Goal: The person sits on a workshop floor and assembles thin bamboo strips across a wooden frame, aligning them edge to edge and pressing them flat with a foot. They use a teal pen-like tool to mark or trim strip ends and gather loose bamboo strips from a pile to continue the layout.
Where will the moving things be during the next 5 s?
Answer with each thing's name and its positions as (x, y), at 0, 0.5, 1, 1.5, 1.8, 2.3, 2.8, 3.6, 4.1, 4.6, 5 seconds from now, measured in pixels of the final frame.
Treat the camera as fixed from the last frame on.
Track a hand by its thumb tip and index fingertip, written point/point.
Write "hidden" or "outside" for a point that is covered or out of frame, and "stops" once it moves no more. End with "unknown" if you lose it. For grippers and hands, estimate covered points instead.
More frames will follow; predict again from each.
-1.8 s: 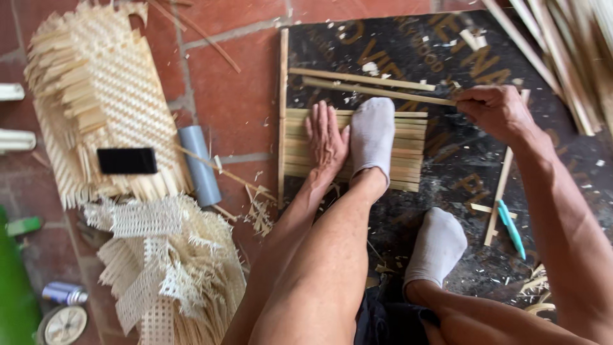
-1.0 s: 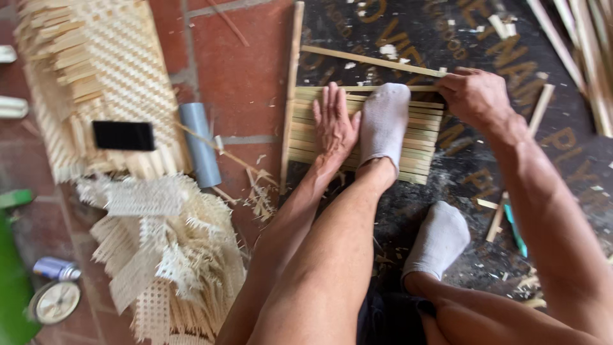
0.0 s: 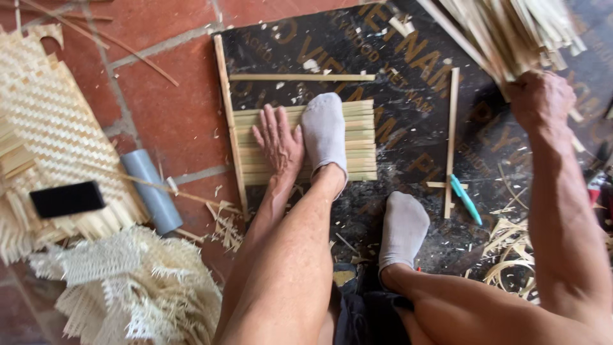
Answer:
bamboo strip: hidden (393, 39) (315, 90) (309, 88) (312, 89) (300, 94) (299, 101) stops
bamboo strip: hidden hidden hidden hidden hidden hidden hidden hidden (466, 29) (467, 25) (451, 24)
left hand: (298, 127)/(279, 107) (301, 122)/(280, 102) (303, 117)/(281, 97) (303, 118)/(282, 98) (304, 117)/(282, 97) (304, 117)/(280, 95) (303, 120)/(280, 100) (300, 118)/(284, 99) stops
right hand: (512, 84)/(522, 87) (457, 77)/(455, 80) (382, 77)/(381, 77) (376, 85)/(372, 78) (377, 82)/(373, 78) (358, 87)/(357, 84) (361, 94)/(362, 91) (484, 101)/(495, 103) (472, 101)/(490, 105) (480, 105)/(484, 113) (472, 74)/(472, 79)

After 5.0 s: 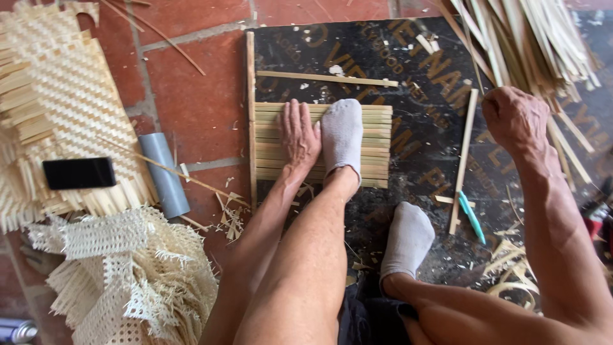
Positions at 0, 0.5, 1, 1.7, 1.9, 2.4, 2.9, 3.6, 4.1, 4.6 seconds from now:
bamboo straightedge strip: (464, 161) (464, 161) (464, 161) (464, 161) (464, 161) (464, 161) (464, 161) (451, 161) (370, 144) (369, 147)
bamboo strip: (472, 53) (341, 91) (434, 43) (436, 53) (436, 53) (436, 53) (436, 53) (436, 53) (436, 53) hidden
bamboo strip: (327, 79) (327, 79) (325, 93) (325, 96) (322, 99) (319, 105) (319, 105) hidden hidden hidden
left hand: (318, 124)/(303, 102) (319, 121)/(303, 99) (312, 114)/(298, 87) (314, 116)/(298, 94) (313, 117)/(293, 95) (311, 120)/(297, 100) (358, 119)/(367, 107) (361, 140)/(365, 116) (358, 154)/(361, 119) (358, 163)/(360, 118)
right hand: (488, 102)/(487, 106) (401, 86)/(395, 85) (469, 80)/(470, 75) (391, 97)/(394, 95) (386, 101)/(383, 97) (376, 133)/(379, 108) (446, 142)/(451, 137) (414, 227)/(415, 214) (357, 211)/(364, 205) (360, 216)/(367, 220)

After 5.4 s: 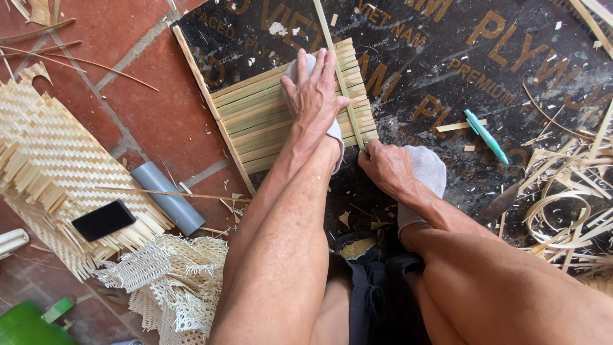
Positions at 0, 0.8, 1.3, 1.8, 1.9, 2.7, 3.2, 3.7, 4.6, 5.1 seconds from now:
teal pen: (487, 136) (487, 136) (487, 136) (487, 136) (487, 136) (482, 120) (412, 90) (370, 50) (378, 152) (378, 119)
right hand: (362, 153)/(372, 155) (359, 148)/(371, 150) (364, 156)/(376, 159) (365, 157)/(377, 159) (366, 156)/(378, 158) (486, 133)/(501, 130) (442, 99)/(427, 87) (368, 55)/(367, 45) (384, 151)/(379, 139) (377, 126)/(379, 121)

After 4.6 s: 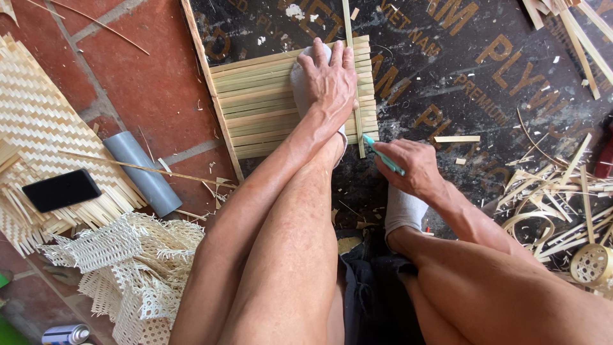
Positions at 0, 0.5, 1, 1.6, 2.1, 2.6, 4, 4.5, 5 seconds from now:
teal pen: (384, 157) (386, 125) (376, 28) (382, 106) (362, 108) (483, 125) (512, 147) stops
bamboo straightedge strip: (354, 77) (353, 74) (352, 74) (353, 72) (351, 68) (484, 67) (511, 63) stops
left hand: (351, 107)/(346, 45) (350, 107)/(345, 46) (342, 90)/(343, 56) (348, 89)/(347, 45) (352, 100)/(344, 42) (282, 121)/(265, 103) (291, 151)/(269, 138) (286, 156)/(267, 140) (290, 161)/(273, 145)
right hand: (378, 156)/(375, 144) (374, 131)/(376, 127) (366, 33)/(369, 37) (371, 105)/(372, 99) (359, 114)/(372, 111) (477, 134)/(491, 135) (361, 133)/(336, 62) (361, 122)/(328, 61) (359, 118)/(331, 76)

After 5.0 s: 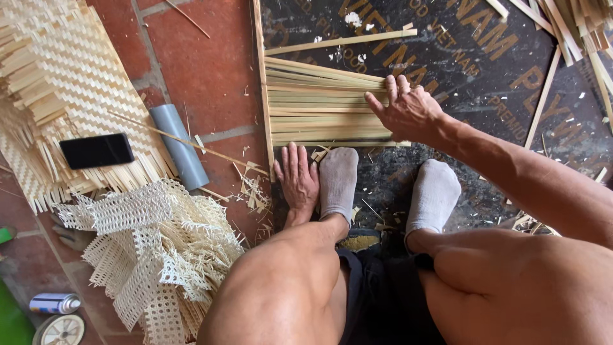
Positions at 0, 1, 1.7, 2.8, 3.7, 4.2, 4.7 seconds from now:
bunch of bamboo strips: (333, 101) (326, 98) outside hidden hidden hidden hidden
bamboo strip: hidden hidden hidden hidden hidden (361, 107) (342, 137)
left hand: (314, 165)/(301, 147) (311, 157)/(298, 141) (302, 176)/(290, 158) (308, 168)/(300, 152) (311, 167)/(301, 148) stops
right hand: (389, 133)/(370, 90) (381, 97)/(387, 96) outside (556, 53)/(574, 56) unknown

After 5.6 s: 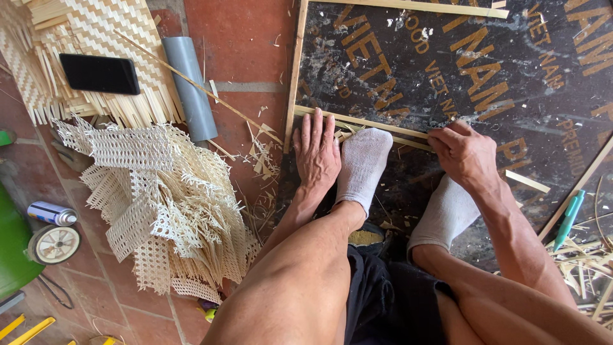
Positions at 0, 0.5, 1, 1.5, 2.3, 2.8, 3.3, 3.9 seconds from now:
bamboo strip: hidden hidden hidden hidden (390, 108) (368, 117) (359, 122) (362, 122)
right hand: (432, 139)/(430, 134) (425, 152)/(429, 139) (426, 142)/(430, 133) (513, 101)/(507, 100) (472, 120)/(461, 111) (444, 134)/(431, 129) (435, 142)/(434, 138) outside

